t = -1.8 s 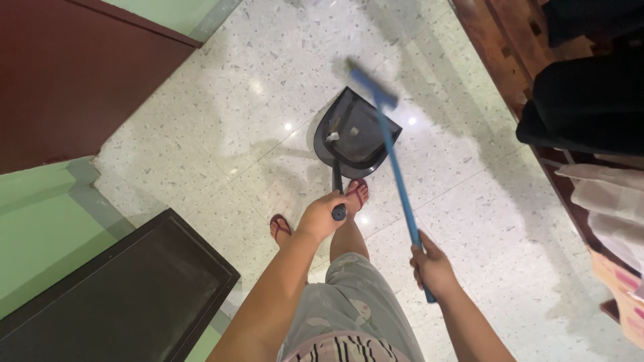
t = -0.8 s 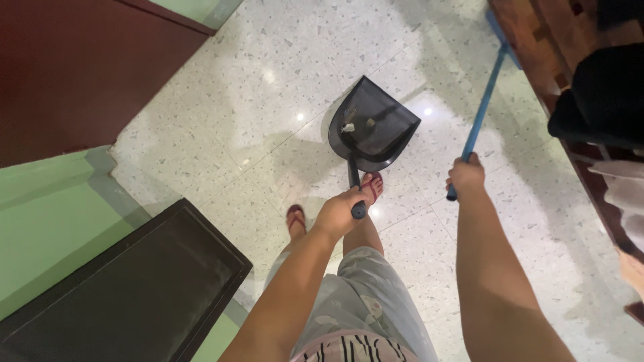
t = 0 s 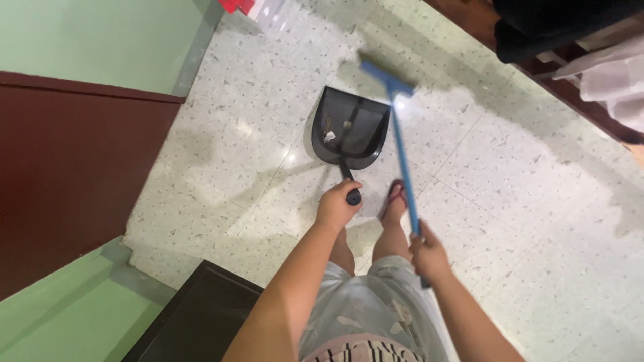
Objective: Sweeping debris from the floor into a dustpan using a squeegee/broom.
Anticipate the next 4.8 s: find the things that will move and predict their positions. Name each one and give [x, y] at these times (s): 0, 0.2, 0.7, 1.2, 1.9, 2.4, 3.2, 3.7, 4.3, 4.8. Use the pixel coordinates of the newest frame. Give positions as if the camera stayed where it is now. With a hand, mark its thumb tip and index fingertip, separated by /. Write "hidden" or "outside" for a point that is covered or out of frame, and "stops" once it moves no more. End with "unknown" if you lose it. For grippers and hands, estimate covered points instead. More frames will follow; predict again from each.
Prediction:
black long-handled dustpan: [349, 133] [356, 142] [393, 147] [405, 147] [434, 150] [441, 154] [392, 181] [376, 192] [360, 232] [345, 240]
blue broom: [401, 153] [444, 122] [469, 99] [453, 142] [515, 125] [489, 165] [481, 196] [440, 215] [435, 178] [400, 229]
left hand: [361, 199]/[359, 185] [367, 210]/[368, 193] [396, 223]/[396, 207] [409, 221]/[412, 206] [425, 227]/[432, 213] [436, 228]/[441, 216] [372, 244]/[379, 234] [363, 255]/[369, 241] [359, 296]/[358, 286] [349, 306]/[346, 297]
right hand: [413, 235]/[420, 220] [442, 194]/[452, 182] [457, 147]/[458, 148] [453, 211]/[461, 199] [506, 183]/[510, 173] [476, 224]/[484, 215] [464, 244]/[463, 239] [461, 290]/[460, 271] [452, 231]/[450, 223] [433, 292]/[436, 268]

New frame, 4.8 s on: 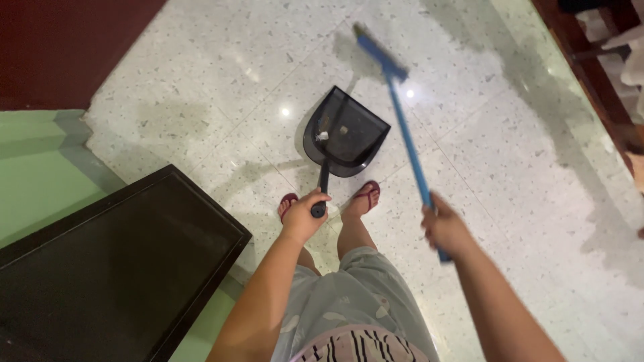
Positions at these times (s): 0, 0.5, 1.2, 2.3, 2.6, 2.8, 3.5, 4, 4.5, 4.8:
black long-handled dustpan: [344, 138] [297, 141] [306, 152] [348, 205] [360, 210] [363, 210] [344, 209] [273, 205] [235, 207] [236, 225]
blue broom: [408, 139] [346, 91] [407, 108] [443, 201] [388, 238] [398, 250] [377, 237] [332, 153] [293, 198] [300, 208]
left hand: [327, 210]/[327, 199] [299, 213]/[294, 204] [297, 225]/[295, 215] [316, 267]/[324, 257] [330, 274]/[338, 266] [328, 274]/[336, 266] [315, 270]/[322, 257] [266, 273]/[264, 261] [244, 266]/[238, 257] [256, 282]/[249, 272]
right hand: [423, 210]/[431, 192] [360, 151]/[369, 133] [402, 172]/[411, 159] [415, 245]/[417, 240] [372, 296]/[381, 282] [399, 317]/[403, 299] [379, 305]/[386, 287] [352, 220]/[356, 205] [322, 247]/[328, 226] [344, 265]/[349, 240]

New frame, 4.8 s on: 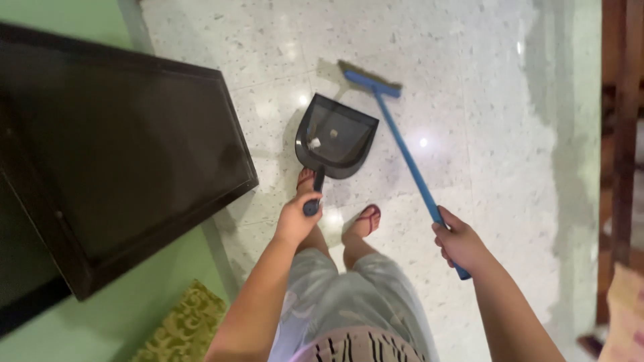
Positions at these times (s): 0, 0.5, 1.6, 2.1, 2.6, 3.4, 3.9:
black long-handled dustpan: [334, 142] [308, 186] [295, 188] [297, 192] [277, 205] [318, 202] [352, 208]
blue broom: [408, 156] [346, 112] [317, 138] [328, 182] [288, 162] [421, 137] [391, 241]
left hand: [322, 208]/[319, 196] [308, 255]/[302, 245] [300, 260]/[295, 249] [292, 270]/[287, 259] [284, 280]/[277, 270] [303, 280]/[302, 269] [327, 282]/[329, 270]
right hand: [434, 226]/[438, 209] [367, 163]/[368, 148] [350, 194]/[353, 173] [365, 241]/[366, 218] [328, 214]/[324, 191] [421, 190]/[432, 174] [405, 302]/[411, 283]

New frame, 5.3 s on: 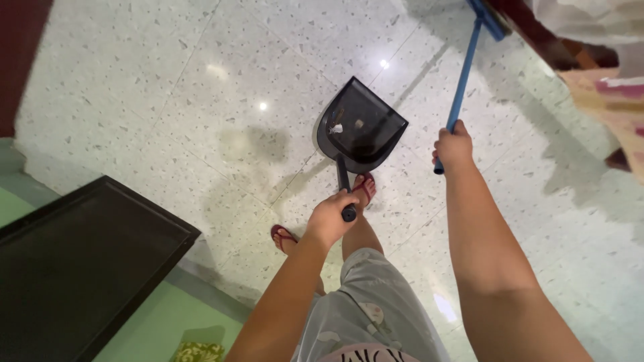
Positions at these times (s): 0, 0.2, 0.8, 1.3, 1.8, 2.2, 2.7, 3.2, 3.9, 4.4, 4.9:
black long-handled dustpan: [359, 131] [370, 131] [378, 156] [389, 170] [409, 181] [448, 187] [479, 179] [503, 185] [508, 196] [505, 212] [441, 229]
blue broom: [463, 80] [453, 89] [415, 184] [492, 130] [419, 218] [530, 182] [517, 185] [536, 229] [541, 209] [522, 271] [479, 248]
left hand: [354, 214]/[355, 199] [360, 214]/[362, 198] [349, 232]/[353, 221] [355, 250]/[359, 240] [376, 265]/[383, 249] [418, 258]/[422, 247] [449, 257]/[453, 246] [471, 264]/[475, 252] [471, 275]/[479, 264] [463, 281]/[470, 269] [388, 283]/[402, 272]
right hand: [442, 130]/[444, 129] [429, 153]/[443, 139] [396, 259]/[409, 242] [465, 173]/[478, 164] [403, 297]/[415, 280] [488, 249]/[502, 237] [487, 247]/[498, 234] [515, 302]/[524, 286] [508, 268]/[520, 256] [508, 343]/[514, 324] [442, 285]/[449, 278]

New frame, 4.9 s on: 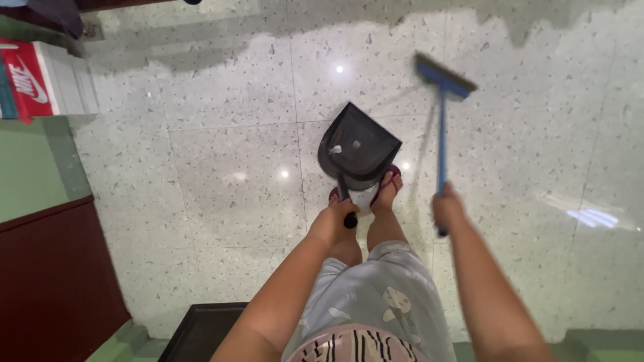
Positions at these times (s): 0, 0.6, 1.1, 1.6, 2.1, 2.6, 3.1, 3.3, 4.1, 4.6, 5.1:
black long-handled dustpan: [357, 152] [344, 162] [326, 172] [420, 143] [481, 104] [485, 92] [502, 90] [514, 91] [543, 88] [562, 85] [559, 94]
blue broom: [442, 139] [414, 145] [371, 176] [490, 110] [551, 6] [529, 20] [560, 106] [584, 21] [589, 126] [628, 4] [591, 105]
left hand: [353, 225]/[357, 208] [334, 240]/[339, 223] [332, 239]/[331, 229] [425, 223]/[424, 208] [507, 186]/[504, 173] [520, 182]/[518, 166] [545, 185]/[543, 166] [556, 188]/[556, 165] [581, 181]/[578, 163] [578, 187]/[581, 168] [580, 183]/[585, 167]
right hand: [437, 194]/[444, 183] [425, 209]/[431, 190] [396, 231]/[391, 211] [509, 181]/[512, 160] [569, 67]/[575, 47] [553, 87]/[556, 66] [623, 177]/[614, 159] [604, 93]/[605, 77] outside/[635, 169] [640, 47]/[639, 32] [623, 173]/[619, 156]

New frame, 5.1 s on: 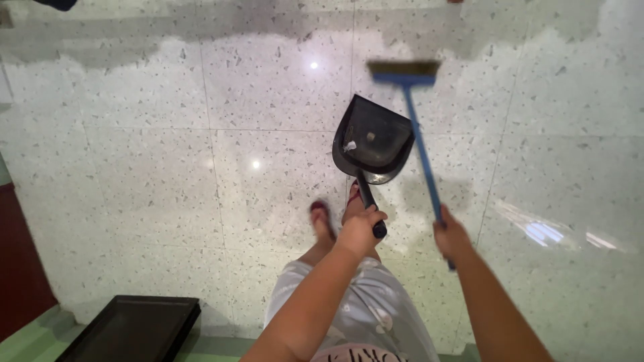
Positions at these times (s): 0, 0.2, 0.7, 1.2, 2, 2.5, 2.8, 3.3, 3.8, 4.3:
black long-handled dustpan: [372, 145] [372, 154] [395, 162] [452, 136] [514, 104] [530, 119] [513, 163] [421, 238] [407, 240] [383, 247]
blue broom: [423, 153] [413, 200] [493, 131] [502, 145] [619, 9] [554, 152] [584, 190] [500, 200] [495, 244] [443, 222]
left hand: [380, 233]/[386, 218] [379, 233]/[385, 222] [395, 243]/[398, 230] [470, 236]/[474, 219] [532, 212]/[537, 192] [537, 209]/[534, 197] [502, 235]/[500, 223] [406, 304]/[407, 293] [392, 310]/[391, 298] [376, 315]/[372, 304]
right hand: [435, 223]/[443, 205] [431, 274]/[435, 251] [491, 197]/[499, 178] [520, 222]/[523, 200] [610, 76]/[619, 57] [570, 224]/[571, 203] [597, 276]/[598, 252] [480, 251]/[492, 239] [510, 309]/[511, 284] [449, 275]/[455, 255]

